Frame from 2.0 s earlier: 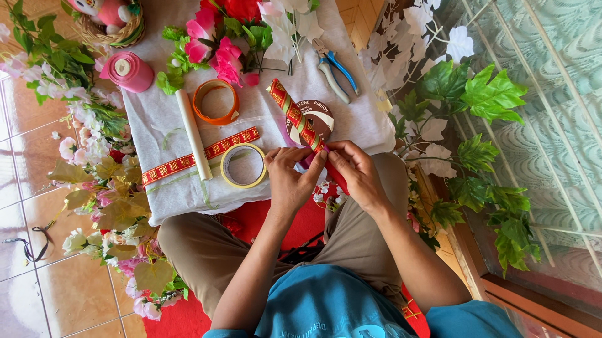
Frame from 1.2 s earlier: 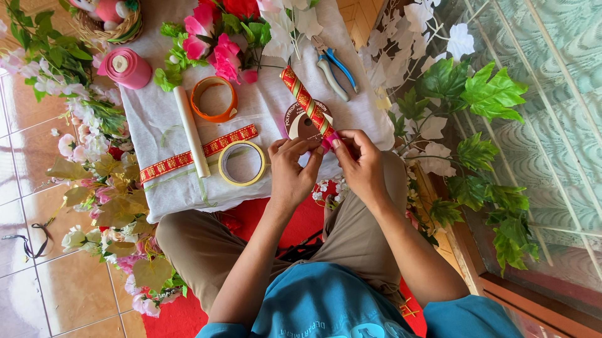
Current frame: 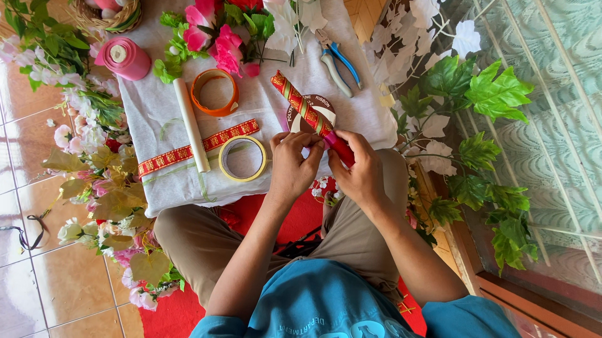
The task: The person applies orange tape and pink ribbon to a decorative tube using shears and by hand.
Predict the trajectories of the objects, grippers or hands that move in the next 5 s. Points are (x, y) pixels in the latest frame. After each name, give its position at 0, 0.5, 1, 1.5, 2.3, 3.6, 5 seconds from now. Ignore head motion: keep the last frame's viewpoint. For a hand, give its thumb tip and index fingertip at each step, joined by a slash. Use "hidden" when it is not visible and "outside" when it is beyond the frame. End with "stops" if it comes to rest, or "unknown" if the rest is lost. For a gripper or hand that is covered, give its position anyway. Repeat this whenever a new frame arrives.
red and gold decorative tube: (314, 120) (315, 118) (325, 115) (331, 112) (348, 102) (307, 156) (308, 172)
brown-labeled spool of magenta ribbon: (311, 116) (311, 116) (311, 116) (316, 119) (314, 125) (330, 92) (320, 107)
left hand: (321, 144)/(325, 146) (325, 143)/(326, 146) (334, 143)/(334, 140) (293, 147)/(311, 125) (321, 150)/(312, 111) (341, 115)/(323, 66) (312, 131)/(318, 85)
right hand: (328, 149)/(333, 132) (332, 147)/(337, 131) (337, 143)/(344, 127) (344, 141)/(352, 127) (358, 135)/(364, 121) (324, 166)/(320, 162) (315, 180)/(315, 177)

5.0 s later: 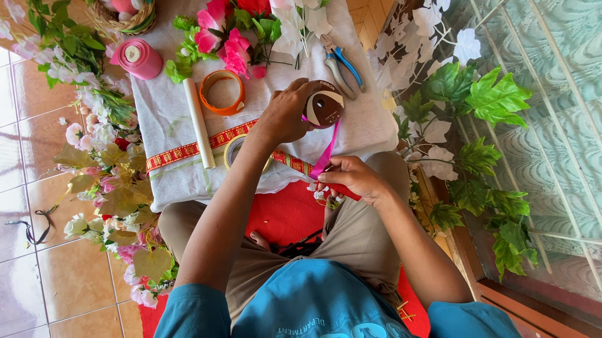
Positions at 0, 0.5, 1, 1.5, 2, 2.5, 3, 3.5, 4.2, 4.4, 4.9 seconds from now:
red and gold decorative tube: (310, 171) (307, 156) (300, 149) (299, 152) (297, 153) (296, 150) (296, 150) (293, 147) (292, 138) stops
left hand: (315, 130)/(322, 86) (299, 104)/(291, 70) (299, 168)/(299, 155) (308, 169)/(308, 157) (304, 165)/(307, 155) (301, 165)/(309, 158) (302, 165)/(308, 155) (299, 162)/(305, 152) (301, 159)/(298, 152) (303, 161)/(296, 152) (307, 167)/(283, 143)
right hand: (317, 179)/(317, 176) (317, 166)/(313, 165) (314, 166)/(306, 162) (314, 171)/(306, 166) (308, 172)/(304, 168) (303, 173)/(303, 166) (304, 173)/(304, 164) (306, 173)/(306, 165) (310, 161)/(304, 163) (313, 160)/(306, 162) (315, 164)/(313, 169)

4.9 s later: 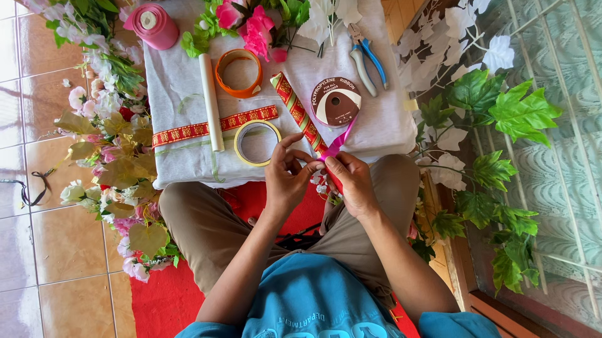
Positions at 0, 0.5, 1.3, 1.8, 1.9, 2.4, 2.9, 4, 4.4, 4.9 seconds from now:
left hand: (322, 162)/(300, 134) (320, 164)/(295, 127) (322, 159)/(304, 128) (321, 158)/(309, 132) (321, 158)/(309, 133) (326, 159)/(315, 137) (325, 159)/(315, 138) (323, 161)/(298, 129) (322, 160)/(299, 128) (324, 161)/(306, 130)
right hand: (329, 160)/(326, 164) (334, 155)/(326, 165) (338, 151)/(327, 161) stops

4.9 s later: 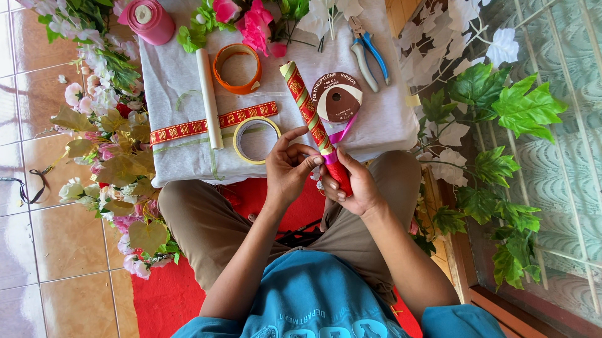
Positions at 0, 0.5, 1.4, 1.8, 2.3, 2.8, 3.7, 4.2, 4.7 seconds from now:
red and gold decorative tube: (318, 131) (320, 132) (299, 126) (285, 136) (293, 171) (292, 152) (295, 145) (300, 142) (302, 143)
left hand: (326, 158)/(307, 126) (328, 160)/(313, 131) (280, 138)/(300, 133) (292, 152)/(301, 160) (291, 165)/(287, 179) (280, 151)/(293, 173) (285, 145)/(310, 154) (292, 146)/(313, 154) (297, 148)/(311, 145)
right hand: (340, 148)/(320, 167) (343, 149)/(323, 171) (312, 167)/(315, 160) (317, 163)/(321, 147) (324, 175)/(319, 156) (322, 118)/(327, 80) (308, 142)/(307, 130) (310, 142)/(312, 133) (314, 141)/(318, 139)

